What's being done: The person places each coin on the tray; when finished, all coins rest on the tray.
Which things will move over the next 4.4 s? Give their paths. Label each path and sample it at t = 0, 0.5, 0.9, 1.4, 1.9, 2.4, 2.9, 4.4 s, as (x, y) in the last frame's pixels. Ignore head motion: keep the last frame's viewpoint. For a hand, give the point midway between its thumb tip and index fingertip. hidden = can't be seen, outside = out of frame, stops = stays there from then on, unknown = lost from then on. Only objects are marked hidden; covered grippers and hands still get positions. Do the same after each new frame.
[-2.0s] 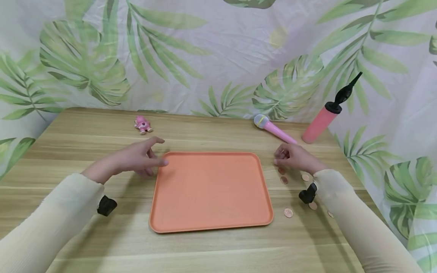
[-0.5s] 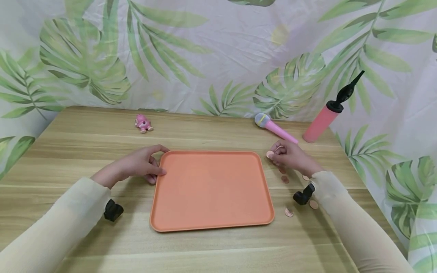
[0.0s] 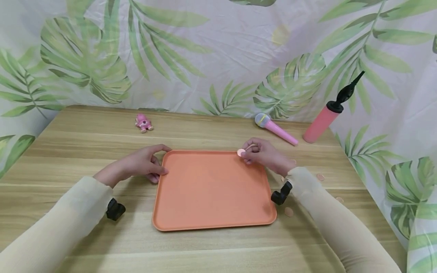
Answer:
small pink coin: (241, 152) (213, 158) (194, 161) (181, 161) stops
right hand: (234, 153) (206, 157) (187, 160) (174, 160) (174, 160) (173, 161) (176, 161) (283, 159)

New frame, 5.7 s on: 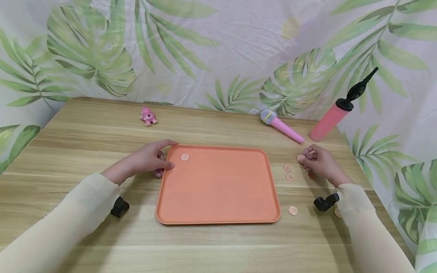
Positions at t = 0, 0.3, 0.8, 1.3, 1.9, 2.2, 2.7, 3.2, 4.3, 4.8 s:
small pink coin: (300, 159) (295, 154) (274, 152) (242, 152) (212, 156) (207, 157) (203, 156) stops
right hand: (290, 157) (286, 155) (266, 153) (235, 153) (206, 156) (199, 156) (195, 155) (194, 156) (227, 149) (271, 156)

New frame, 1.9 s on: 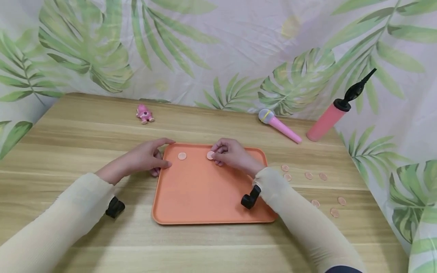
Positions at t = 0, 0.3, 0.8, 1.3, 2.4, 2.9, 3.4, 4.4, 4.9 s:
small pink coin: (210, 155) (205, 156) (200, 155) stops
small pink coin: (285, 168) (285, 168) (285, 168) (285, 168) hidden hidden (285, 167) (284, 161) (267, 156)
right hand: (203, 155) (197, 155) (192, 154) (191, 155) (225, 148) (269, 156) (275, 165) (276, 159) (260, 158)

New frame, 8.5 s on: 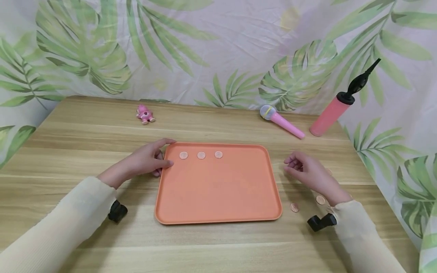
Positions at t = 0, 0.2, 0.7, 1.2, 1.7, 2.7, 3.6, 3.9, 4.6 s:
small pink coin: (291, 173) (291, 173) (290, 174) (289, 173) (283, 163) (240, 155) (233, 155) stops
right hand: (275, 166) (280, 170) (280, 173) (280, 172) (273, 162) (231, 154) (225, 154) (227, 152) (270, 151)

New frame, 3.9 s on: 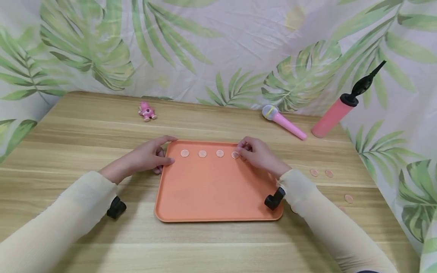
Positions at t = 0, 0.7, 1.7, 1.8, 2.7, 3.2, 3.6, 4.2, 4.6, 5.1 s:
small pink coin: (314, 173) hidden (313, 175) (312, 175) (312, 173) (294, 162) (276, 156) (253, 155) stops
right hand: (229, 151) (272, 151) (302, 173) (302, 173) (300, 171) (284, 162) (266, 155) (244, 155) stops

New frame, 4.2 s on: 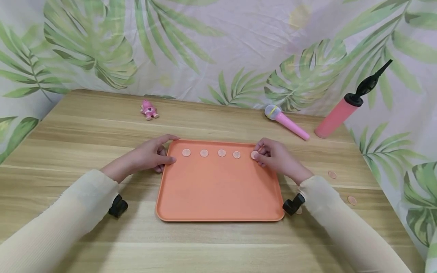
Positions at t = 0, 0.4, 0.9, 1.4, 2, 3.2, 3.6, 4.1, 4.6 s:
small pink coin: (333, 174) (333, 174) (333, 174) (333, 174) hidden (332, 174) (333, 174) (332, 173) (322, 167)
right hand: (246, 154) (244, 154) (244, 155) (260, 152) (297, 161) (323, 174) (324, 174) (321, 174) (310, 166)

